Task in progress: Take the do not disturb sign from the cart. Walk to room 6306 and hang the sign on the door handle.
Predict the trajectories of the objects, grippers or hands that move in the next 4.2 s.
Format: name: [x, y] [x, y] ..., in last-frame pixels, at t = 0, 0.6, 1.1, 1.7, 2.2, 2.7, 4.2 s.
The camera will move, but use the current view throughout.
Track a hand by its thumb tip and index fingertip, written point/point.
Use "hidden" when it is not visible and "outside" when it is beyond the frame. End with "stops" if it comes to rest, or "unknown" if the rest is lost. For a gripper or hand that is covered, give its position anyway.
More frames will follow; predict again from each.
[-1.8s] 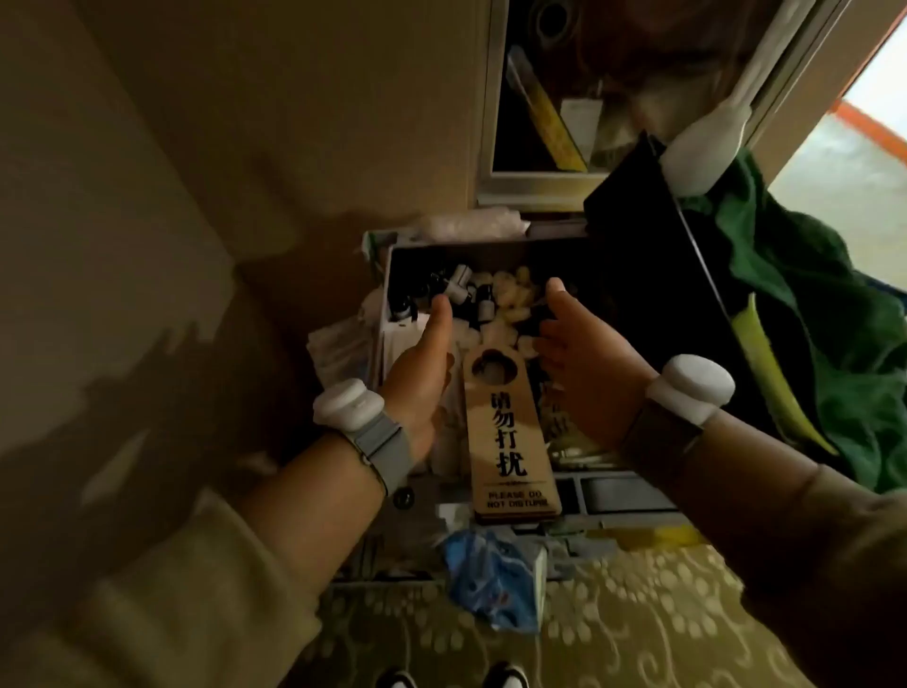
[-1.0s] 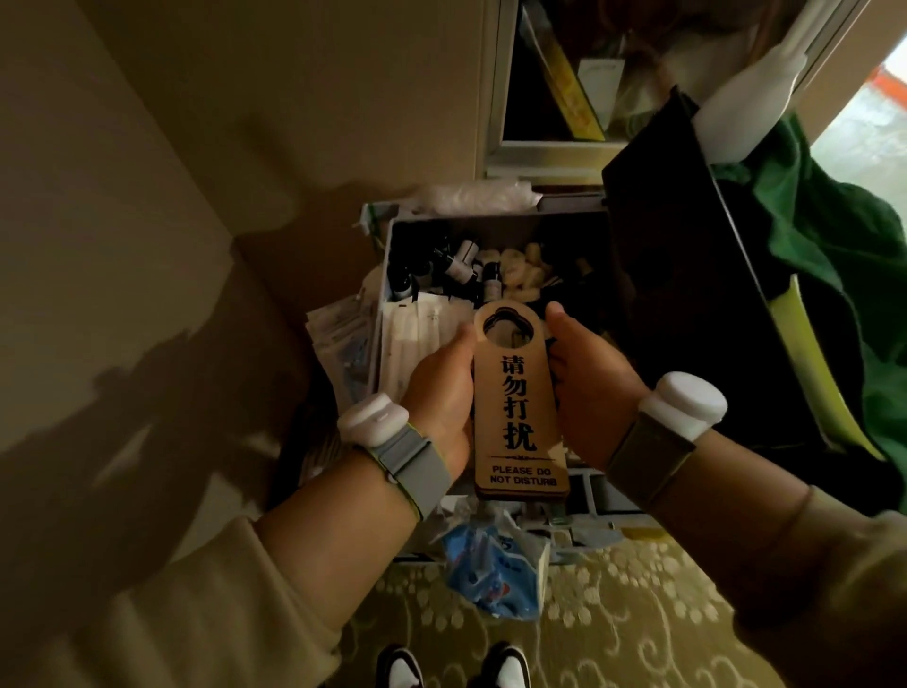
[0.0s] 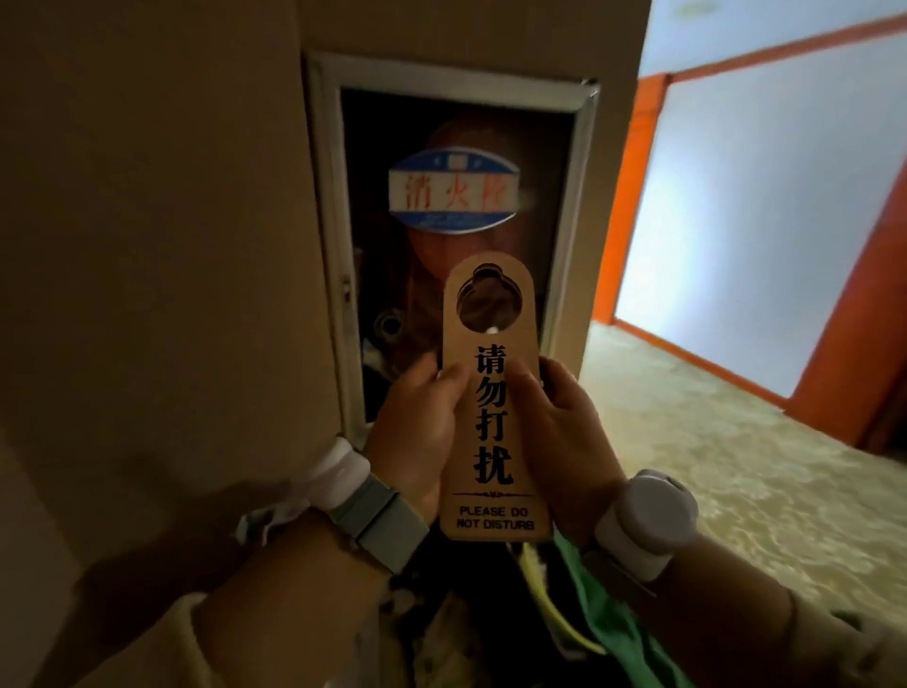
stack of wooden do-not-disturb signs: [492, 397] outside hidden hidden hidden hidden hidden
left hand: [459, 363]/[487, 355] outside unknown
right hand: [511, 361]/[501, 362] outside unknown

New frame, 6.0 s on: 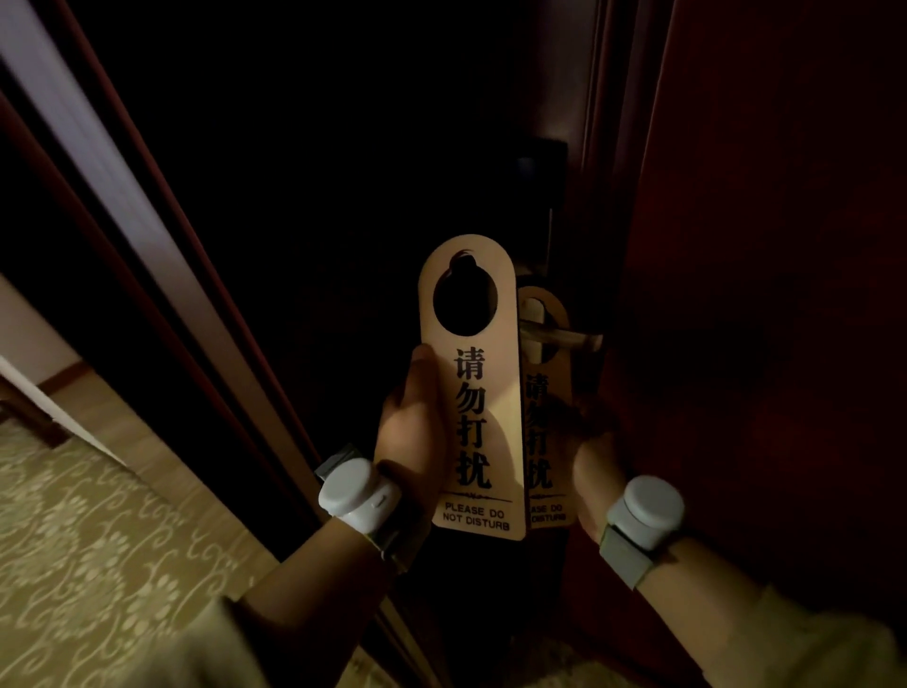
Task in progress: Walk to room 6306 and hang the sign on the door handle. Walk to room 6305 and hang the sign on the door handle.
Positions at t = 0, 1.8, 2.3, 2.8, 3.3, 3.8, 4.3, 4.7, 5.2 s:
stack of wooden do-not-disturb signs: hidden [497, 315] [469, 139] hidden hidden hidden hidden hidden hidden

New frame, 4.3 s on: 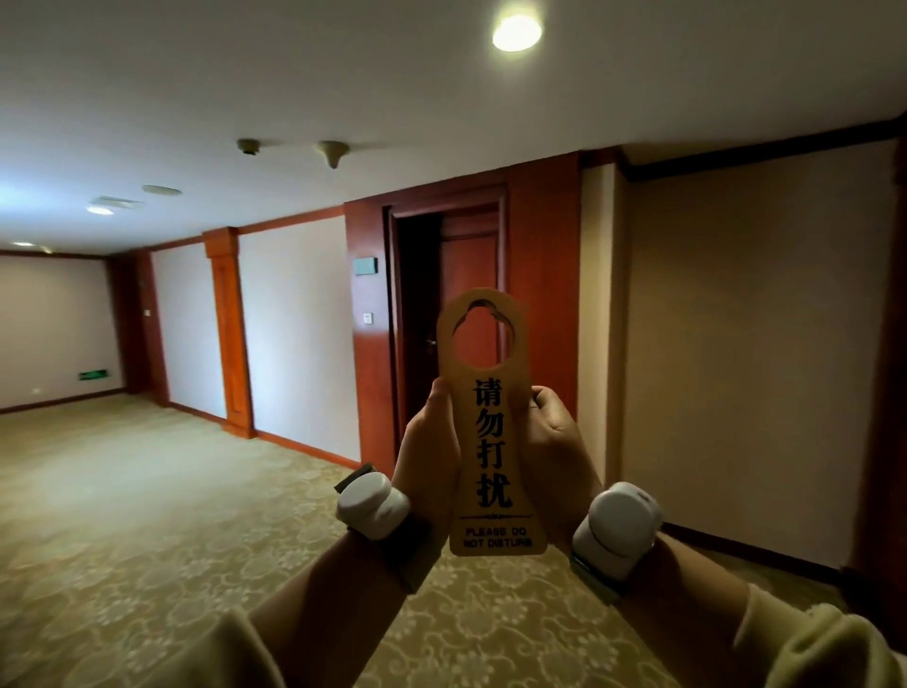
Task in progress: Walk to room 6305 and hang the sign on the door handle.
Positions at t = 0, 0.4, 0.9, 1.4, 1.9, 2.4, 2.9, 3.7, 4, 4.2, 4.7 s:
stack of wooden do-not-disturb signs: [489, 421] [425, 370] [384, 336] [380, 323] [374, 321] [387, 319] [401, 316] [412, 321] [413, 325] [414, 327] [416, 332]
wooden do-not-disturb sign: hidden hidden hidden hidden [382, 317] [392, 314] [407, 310] [415, 313] [425, 320] [428, 328] [428, 336]
left hand: [449, 381]/[482, 414] [392, 345]/[413, 363] [365, 323]/[382, 332] [367, 314]/[380, 318] [372, 315]/[382, 321] [385, 313]/[392, 318] [398, 310]/[404, 315] [408, 316]/[413, 319] [408, 320]/[412, 323] [408, 324]/[413, 326] [410, 328]/[415, 329]
right hand: [510, 391]/[500, 404] [436, 347]/[430, 356] [389, 319]/[388, 324] [387, 313]/[388, 315] [390, 313]/[389, 316] [401, 313]/[400, 314] [413, 309]/[412, 311] [424, 315]/[423, 317] [436, 326]/[434, 328] [439, 338]/[437, 338] [434, 350]/[433, 350]

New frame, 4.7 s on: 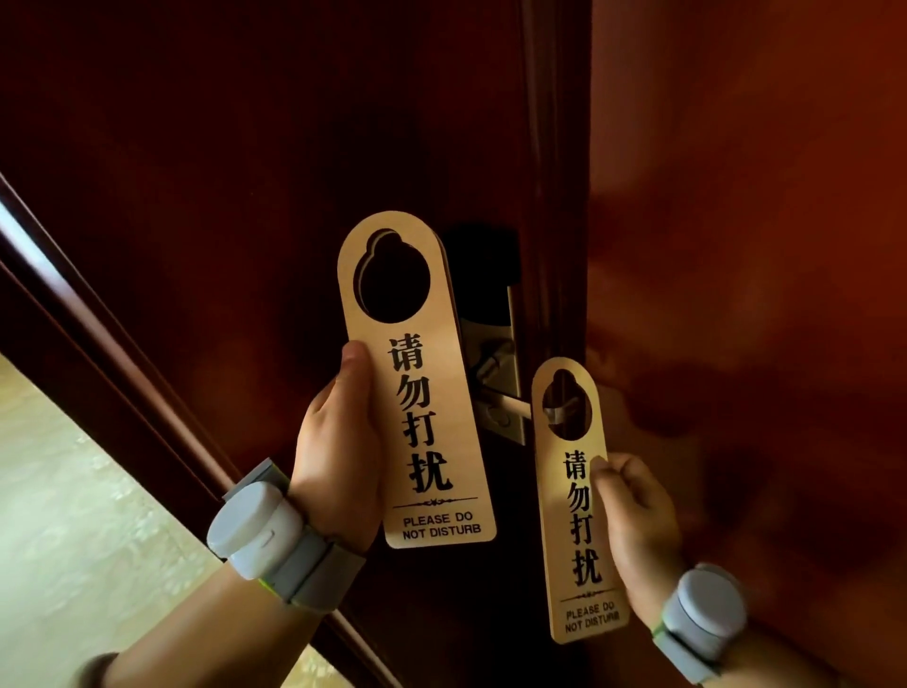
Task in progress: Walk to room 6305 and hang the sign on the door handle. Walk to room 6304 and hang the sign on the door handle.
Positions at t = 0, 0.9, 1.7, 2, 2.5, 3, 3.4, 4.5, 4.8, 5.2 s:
stack of wooden do-not-disturb signs: [415, 379] [393, 387] [393, 383] [401, 385] [397, 370] [352, 322] [71, 243] outside outside outside
wooden do-not-disturb sign: [578, 499] [470, 434] [479, 427] [485, 427] [480, 443] [480, 443] [480, 443] hidden hidden hidden
left hand: [349, 340]/[400, 365] [335, 355]/[379, 363] [335, 352]/[376, 358] [335, 352]/[380, 364] [327, 334]/[377, 348] [263, 282]/[336, 300] outside/[45, 207] unknown
right hand: [595, 464]/[584, 475] [502, 427]/[505, 444] [509, 419]/[511, 443] [516, 421]/[523, 446] [526, 453]/[524, 471] [470, 341]/[468, 344] outside/[36, 94] outside outside outside

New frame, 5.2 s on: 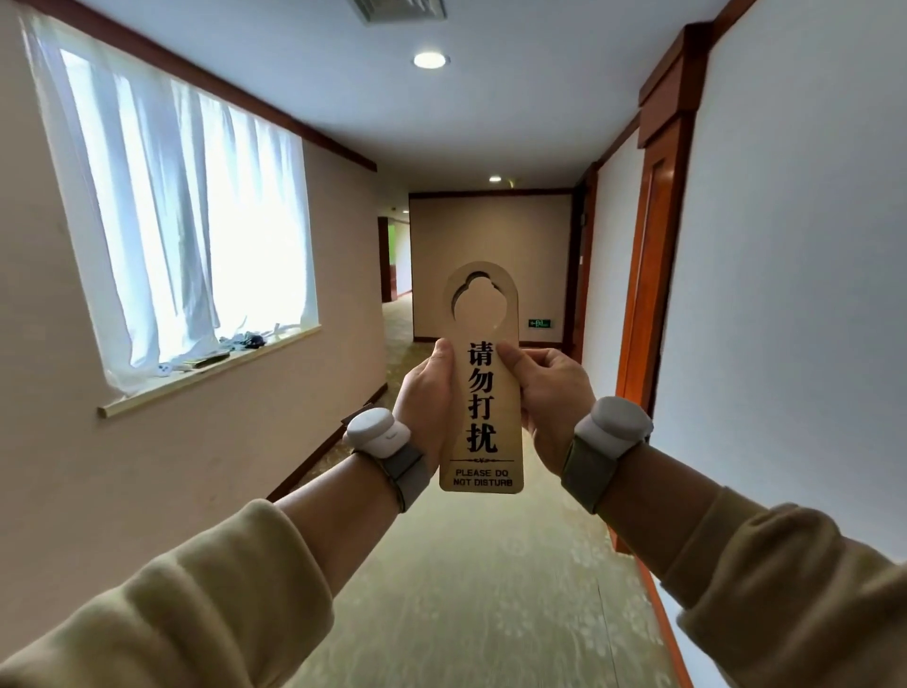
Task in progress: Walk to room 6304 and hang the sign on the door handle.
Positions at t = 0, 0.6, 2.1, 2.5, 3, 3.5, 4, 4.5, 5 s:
stack of wooden do-not-disturb signs: [482, 377] [449, 314] [504, 277] [515, 272] [516, 270] [513, 269] [517, 266] [521, 263] [535, 261]
wooden do-not-disturb sign: hidden hidden [506, 277] [518, 272] [518, 270] [517, 269] [521, 266] [525, 263] [539, 261]
left hand: [440, 343]/[472, 366] [431, 296]/[447, 314] [498, 270]/[505, 277] [511, 266]/[516, 270] [512, 265]/[516, 270] [511, 264]/[514, 269] [515, 262]/[517, 266] [521, 259]/[523, 262] [535, 258]/[537, 261]
right hand: [497, 346]/[504, 355] [455, 296]/[461, 304] [511, 270]/[509, 274] [522, 266]/[521, 270] [520, 265]/[520, 267] [519, 264]/[518, 267] [522, 262]/[522, 265] [526, 259]/[526, 261] [540, 259]/[540, 261]

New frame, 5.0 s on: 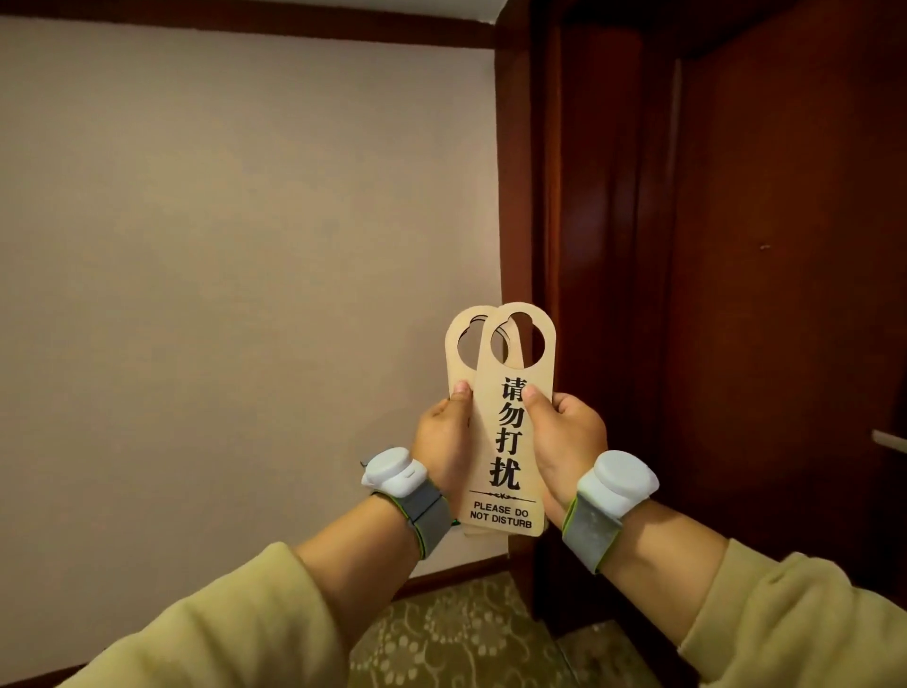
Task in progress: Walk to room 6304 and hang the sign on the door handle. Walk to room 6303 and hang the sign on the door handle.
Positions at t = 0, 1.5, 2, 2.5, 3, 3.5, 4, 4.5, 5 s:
stack of wooden do-not-disturb signs: [471, 416] [745, 370] [771, 373] [800, 385] [807, 382] [797, 373] [786, 364] [626, 333] [431, 313]
wooden do-not-disturb sign: [510, 418] [800, 440] [833, 465] outside outside outside [878, 441] hidden hidden
left hand: [463, 384]/[487, 416] [739, 349]/[738, 369] [770, 354]/[768, 368] [803, 364]/[804, 378] [810, 360]/[817, 374] unknown
right hand: [525, 386]/[520, 410] [816, 420]/[812, 432] [845, 442]/[838, 449] outside outside unknown

